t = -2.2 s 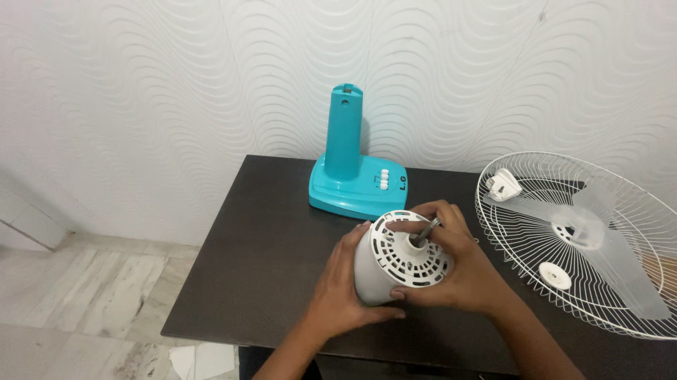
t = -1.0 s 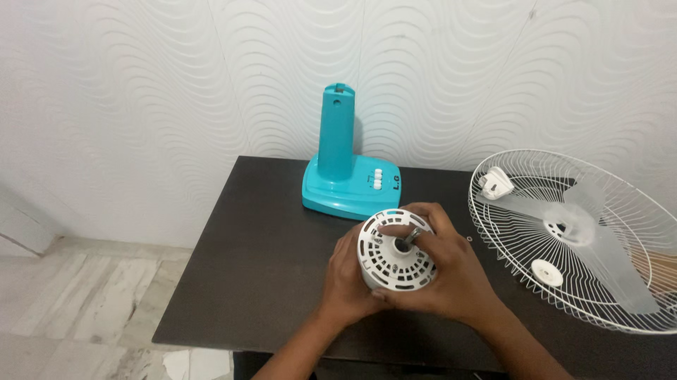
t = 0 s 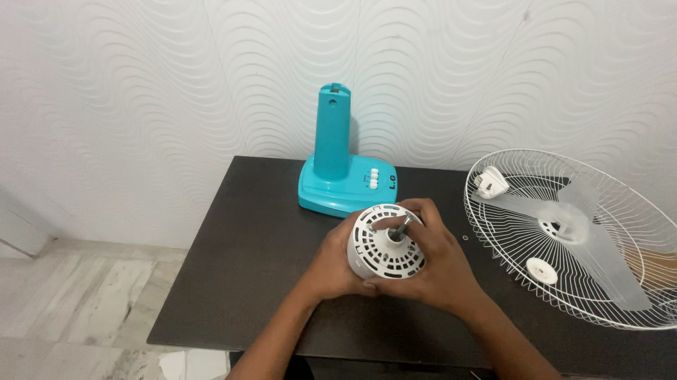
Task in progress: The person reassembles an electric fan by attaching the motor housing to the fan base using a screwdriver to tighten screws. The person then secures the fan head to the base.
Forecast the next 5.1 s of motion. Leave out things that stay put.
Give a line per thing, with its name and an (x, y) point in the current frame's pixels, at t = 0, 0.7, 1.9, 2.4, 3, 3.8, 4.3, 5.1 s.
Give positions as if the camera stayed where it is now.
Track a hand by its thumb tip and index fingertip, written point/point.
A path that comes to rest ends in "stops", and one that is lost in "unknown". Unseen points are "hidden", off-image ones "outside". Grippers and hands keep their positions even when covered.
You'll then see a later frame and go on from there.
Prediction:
white fan motor housing with vented cover and shaft: (385, 245) (381, 234) (386, 237) (382, 232) (389, 234) (392, 241) (391, 243) (407, 252)
left hand: (382, 288)/(382, 212) (413, 280)/(349, 206) (350, 230)/(375, 203) (395, 277)/(366, 199) (379, 273)/(365, 204) (390, 287)/(373, 203) (389, 291)/(373, 207) (394, 295)/(387, 221)
right hand: (369, 287)/(379, 225) (366, 270)/(385, 211) (372, 271)/(377, 224) (377, 232)/(383, 197) (383, 276)/(382, 205) (394, 288)/(383, 215) (392, 291)/(377, 215) (450, 306)/(430, 207)

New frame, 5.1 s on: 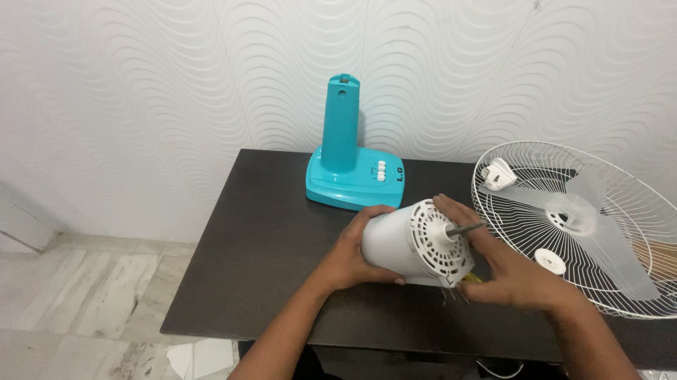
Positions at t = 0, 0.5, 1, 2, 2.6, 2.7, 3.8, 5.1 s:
white fan motor housing with vented cover and shaft: (415, 243) (408, 248) (406, 249) (416, 238) (418, 242) (421, 242) (425, 239) (400, 233)
left hand: (402, 285)/(394, 213) (394, 282)/(386, 212) (395, 281)/(385, 214) (404, 279)/(383, 214) (403, 282)/(384, 215) (406, 281)/(388, 214) (418, 278)/(392, 216) (411, 280)/(382, 207)
right hand: (458, 295)/(437, 198) (426, 284)/(444, 215) (436, 286)/(444, 214) (452, 240)/(447, 197) (433, 269)/(449, 203) (436, 263)/(458, 202) (445, 241)/(470, 194) (398, 274)/(387, 204)

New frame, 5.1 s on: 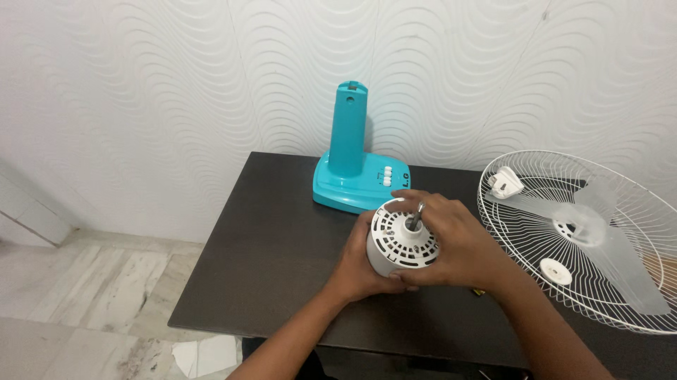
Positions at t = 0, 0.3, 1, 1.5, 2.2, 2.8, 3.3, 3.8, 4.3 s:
left hand: (411, 286)/(386, 213) (414, 283)/(391, 210) (411, 281)/(389, 207) (411, 281)/(388, 209) (414, 284)/(383, 204) (412, 284)/(383, 206) (405, 284)/(385, 207) (412, 293)/(394, 208) (410, 298)/(400, 213)
right hand: (398, 280)/(390, 210) (388, 271)/(388, 209) (384, 263)/(392, 208) (395, 256)/(403, 200) (389, 260)/(402, 210) (380, 255)/(409, 205) (395, 283)/(399, 203) (406, 282)/(413, 215) (408, 290)/(412, 225)

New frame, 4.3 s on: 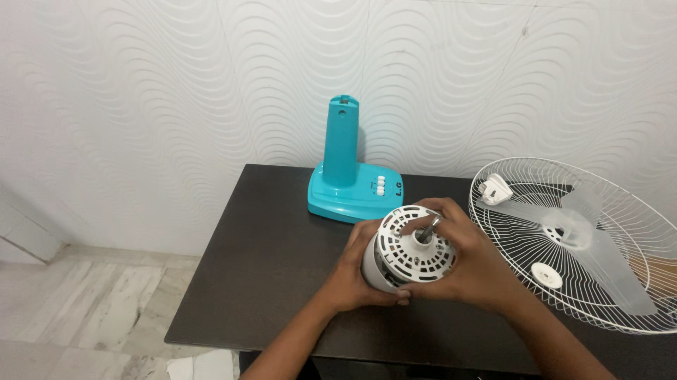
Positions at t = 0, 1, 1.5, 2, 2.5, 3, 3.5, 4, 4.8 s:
white fan motor housing with vented cover and shaft: (407, 249) (421, 252) (423, 260) (419, 263) (424, 260) (421, 259) (427, 256) (399, 259) (401, 256)
left hand: (405, 304)/(393, 221) (387, 281)/(356, 200) (400, 302)/(389, 224) (400, 305)/(390, 229) (408, 304)/(390, 227) (410, 301)/(387, 239) (415, 301)/(391, 240) (412, 305)/(395, 226) (408, 298)/(393, 230)
right hand: (403, 296)/(405, 233) (443, 284)/(458, 235) (460, 287)/(476, 239) (448, 298)/(466, 250) (448, 286)/(461, 241) (432, 280)/(446, 242) (436, 262)/(449, 227) (381, 270)/(398, 216) (416, 261)/(402, 223)

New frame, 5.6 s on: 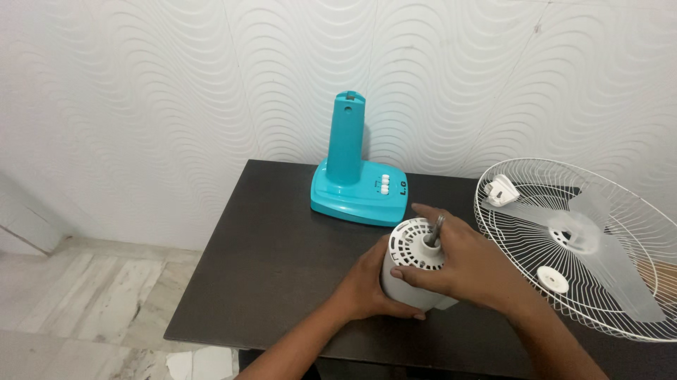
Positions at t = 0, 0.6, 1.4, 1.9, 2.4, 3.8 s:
white fan motor housing with vented cover and shaft: (418, 266) (449, 275) (452, 286) (449, 283) (449, 281) (445, 288)
left hand: (421, 319)/(410, 234) (423, 332)/(424, 248) (425, 330)/(426, 255) (424, 328)/(423, 253) (425, 328)/(424, 251) (431, 341)/(426, 253)
right hand: (396, 275)/(421, 212) (477, 284)/(465, 224) (525, 252)/(486, 247) (519, 250)/(483, 255) (518, 247)/(496, 264) (472, 241)/(443, 230)

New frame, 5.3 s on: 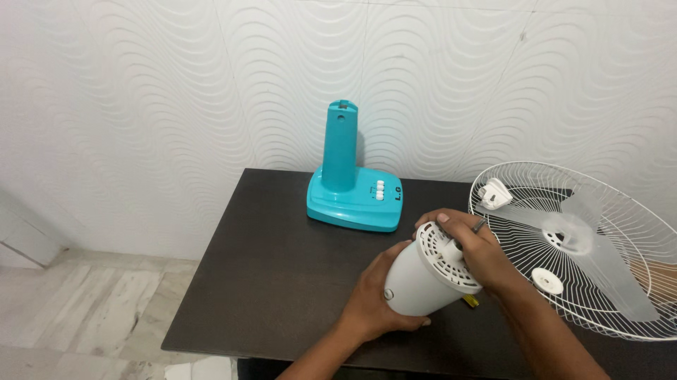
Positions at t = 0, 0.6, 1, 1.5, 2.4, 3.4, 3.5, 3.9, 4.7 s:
white fan motor housing with vented cover and shaft: (429, 272) (424, 268) (423, 269) (427, 267) (402, 270) (398, 264) (398, 265) (405, 258) (396, 257)
left hand: (427, 326)/(411, 243) (423, 325)/(391, 251) (424, 320)/(389, 254) (414, 310)/(387, 269) (404, 323)/(390, 244) (423, 310)/(385, 236) (421, 311)/(385, 236) (417, 308)/(388, 232) (405, 305)/(382, 228)
right hand: (444, 219)/(421, 230) (438, 226)/(412, 229) (436, 222)/(412, 230) (449, 211)/(422, 220) (391, 251)/(386, 214) (385, 291)/(389, 234) (385, 290)/(393, 237) (392, 282)/(404, 230) (381, 284)/(391, 233)

